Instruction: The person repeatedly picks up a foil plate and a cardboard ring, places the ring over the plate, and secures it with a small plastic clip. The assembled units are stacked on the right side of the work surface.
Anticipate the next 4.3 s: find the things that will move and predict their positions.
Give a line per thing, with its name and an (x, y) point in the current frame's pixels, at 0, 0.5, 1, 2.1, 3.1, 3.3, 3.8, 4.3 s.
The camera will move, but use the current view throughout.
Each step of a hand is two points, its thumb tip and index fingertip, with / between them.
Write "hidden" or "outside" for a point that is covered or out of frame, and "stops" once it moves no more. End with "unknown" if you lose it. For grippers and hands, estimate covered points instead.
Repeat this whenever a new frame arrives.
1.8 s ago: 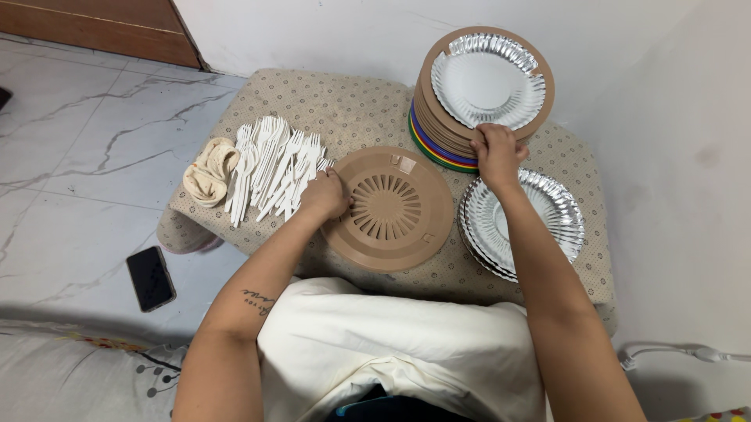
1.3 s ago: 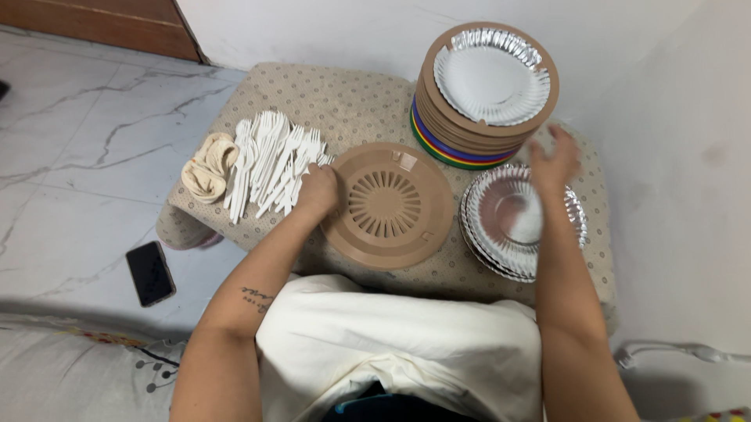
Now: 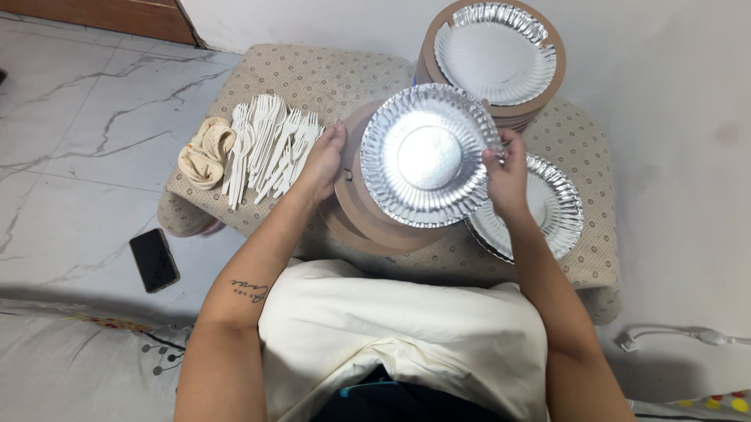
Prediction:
brown slotted plate holder: (402, 170) (405, 174) (403, 173) (425, 161) (437, 205) (438, 185) (433, 188) (430, 195)
silver foil plate: (429, 155) (417, 166) (408, 176) (424, 163) (436, 208) (438, 188) (436, 189) (435, 195)
left hand: (338, 131)/(343, 129) (338, 125)/(355, 121) (339, 129)/(356, 126) (369, 153)/(362, 113) (398, 154)/(399, 157) (386, 150)/(387, 150) (387, 148)/(390, 148) (389, 169)/(384, 154)
right hand: (484, 153)/(495, 134) (467, 163)/(476, 148) (449, 181)/(458, 160) (478, 165)/(481, 156) (459, 161)/(473, 148) (431, 150)/(431, 124) (407, 161)/(404, 151) (397, 161)/(401, 136)

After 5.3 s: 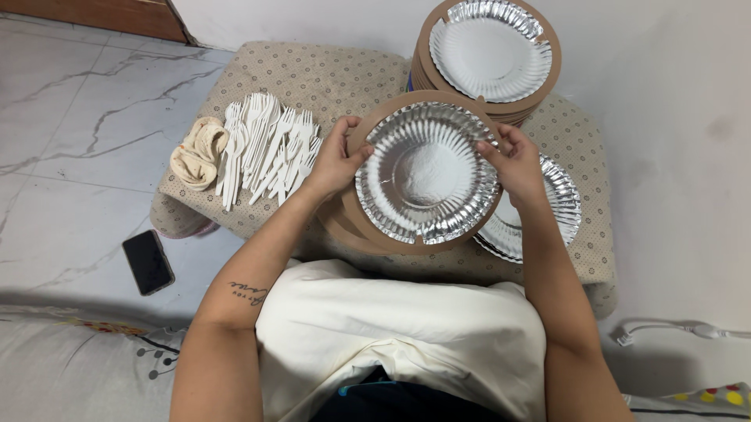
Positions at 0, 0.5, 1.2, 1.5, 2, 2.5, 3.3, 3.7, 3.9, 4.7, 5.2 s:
brown slotted plate holder: (424, 172) (429, 172) (425, 174) (423, 152) (423, 153) (431, 211) (466, 178) (473, 176) (471, 179) (473, 204) (468, 199)
silver foil plate: (427, 172) (431, 173) (429, 174) (425, 152) (426, 154) (431, 214) (468, 181) (473, 178) (471, 180) (472, 207) (468, 202)
left hand: (373, 149)/(368, 126) (377, 167)/(375, 130) (373, 172)/(375, 132) (365, 162)/(361, 122) (369, 166)/(361, 117) (419, 156)/(423, 157) (407, 148)/(416, 155) (403, 154)/(419, 156) (402, 153)/(417, 157) (413, 159)/(427, 166) (410, 162)/(426, 167)
right hand: (481, 142)/(484, 131) (489, 140)/(490, 134) (486, 142)/(486, 134) (491, 145)/(483, 146) (482, 153)/(482, 147) (468, 171)/(471, 165) (406, 176)/(418, 144) (410, 184)/(423, 153) (417, 181)/(422, 156) (430, 178)/(431, 166) (427, 173)/(425, 163)

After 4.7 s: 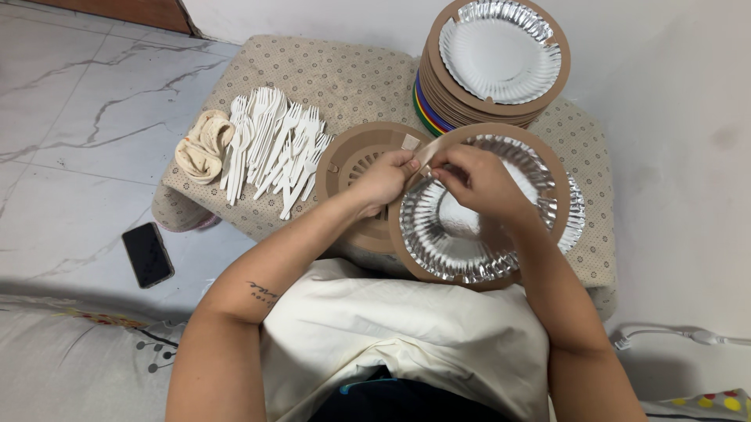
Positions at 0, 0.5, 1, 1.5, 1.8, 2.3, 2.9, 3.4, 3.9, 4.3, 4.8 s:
brown slotted plate holder: (479, 205) (473, 200) (472, 197) (459, 195) (454, 202) (453, 198) (450, 201) (442, 209) (434, 213) (425, 208) (438, 149)
silver foil plate: (478, 209) (473, 203) (472, 200) (458, 198) (453, 205) (453, 201) (450, 206) (439, 214) (435, 219) (425, 212) (436, 150)
left hand: (419, 159)/(433, 167) (416, 162)/(432, 167) (414, 156)/(425, 156) (425, 172)/(424, 150) (424, 176)/(424, 149) (420, 170)/(427, 146) (420, 170)/(421, 149) (423, 171)/(416, 160) (419, 174)/(425, 155) (420, 165)/(402, 158) (376, 121)/(372, 123)
right hand: (436, 178)/(438, 166) (434, 173)/(433, 163) (432, 166)/(434, 154) (445, 163)/(437, 152) (442, 164)/(438, 155) (442, 160)/(442, 154) (436, 166)/(441, 137) (439, 164)/(450, 145) (456, 158)/(451, 136) (449, 158)/(464, 134) (495, 147)/(510, 125)

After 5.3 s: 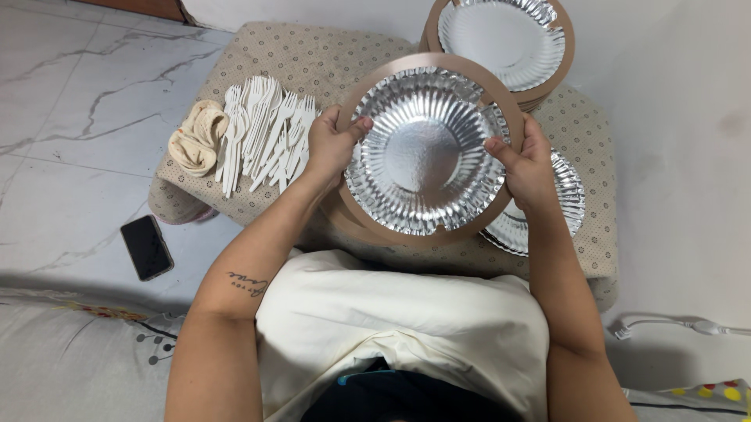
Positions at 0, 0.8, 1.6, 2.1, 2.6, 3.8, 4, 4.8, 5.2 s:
brown slotted plate holder: (429, 149) (423, 123) (431, 121) (432, 119) (425, 111) (433, 69) (435, 77) (411, 73) (452, 135)
silver foil plate: (426, 151) (422, 124) (428, 124) (430, 124) (426, 112) (433, 70) (434, 77) (412, 69) (453, 137)
left hand: (372, 119)/(366, 118) (346, 105)/(354, 110) (359, 116)/(362, 109) (362, 119)/(361, 108) (361, 130)/(350, 100) (379, 136)/(369, 107) (384, 139)/(381, 120) (389, 139)/(388, 123) (380, 147)/(380, 124)
right hand: (488, 141)/(498, 113) (497, 135)/(508, 118) (488, 142)/(505, 121) (497, 139)/(509, 115) (502, 137)/(506, 121) (472, 152)/(472, 147) (481, 148)/(481, 148) (445, 176)/(442, 156) (517, 124)/(551, 105)

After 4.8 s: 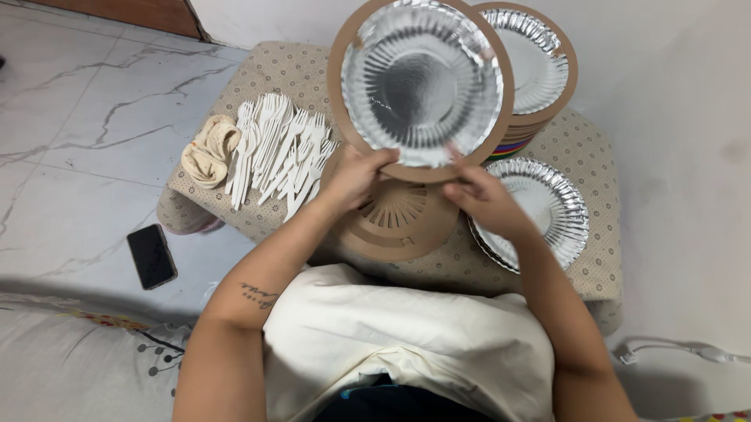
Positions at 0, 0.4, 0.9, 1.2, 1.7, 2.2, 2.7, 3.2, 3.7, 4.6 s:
brown slotted plate holder: (420, 87) (460, 147) (459, 173) (460, 173) (471, 165) (468, 169) (465, 166) (453, 155) (502, 57) (504, 56)
silver foil plate: (421, 83) (461, 149) (459, 177) (459, 176) (470, 168) (466, 171) (463, 169) (454, 154) (503, 56) (507, 54)
brown slotted plate holder: (391, 196) (391, 196) (391, 196) (391, 196) (391, 196) (391, 196) (391, 196) (391, 196) (391, 196) (402, 173)
left hand: (397, 149)/(396, 134) (388, 157)/(388, 135) (397, 156)/(397, 145) (407, 151)/(400, 123) (390, 163)/(399, 126) (396, 173)/(399, 128) (393, 169)/(395, 127) (378, 143)/(358, 111) (350, 184)/(328, 146) (353, 134)/(354, 129)
right hand: (451, 187)/(448, 168) (522, 139)/(556, 122) (523, 139)/(533, 138) (526, 141)/(536, 140) (538, 139)/(549, 140) (535, 140)/(544, 140) (532, 142)/(541, 144) (525, 153)/(526, 144) (538, 82)/(561, 85) (583, 200)/(596, 198)

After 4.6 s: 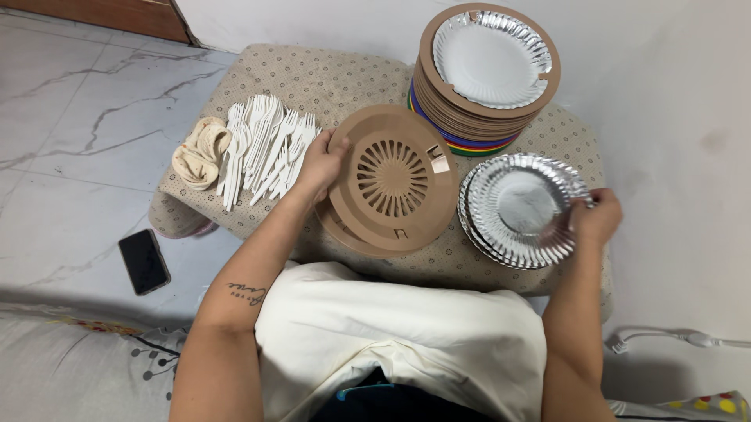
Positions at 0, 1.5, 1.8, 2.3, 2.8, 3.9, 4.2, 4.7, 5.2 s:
brown slotted plate holder: (392, 178) (421, 166) (421, 169) (448, 123) (454, 118) (446, 121) (449, 112) (447, 122) (453, 102)
silver foil plate: (530, 210) (423, 170) (424, 171) (454, 122) (460, 121) (459, 119) (458, 112) (451, 121) (456, 104)
left hand: (345, 139)/(346, 135) (372, 153)/(368, 139) (371, 153)/(369, 140) (384, 159)/(380, 141) (381, 156)/(391, 147) (382, 157)/(389, 145) (381, 156)/(390, 144) (388, 162)/(397, 146) (381, 153)/(387, 133)
right hand: (576, 199)/(589, 197) (480, 170)/(498, 150) (478, 170)/(492, 160) (500, 159)/(508, 158) (450, 179)/(474, 140) (416, 194)/(414, 169) (410, 204)/(418, 155) (432, 197)/(422, 156) (494, 159)/(556, 129)

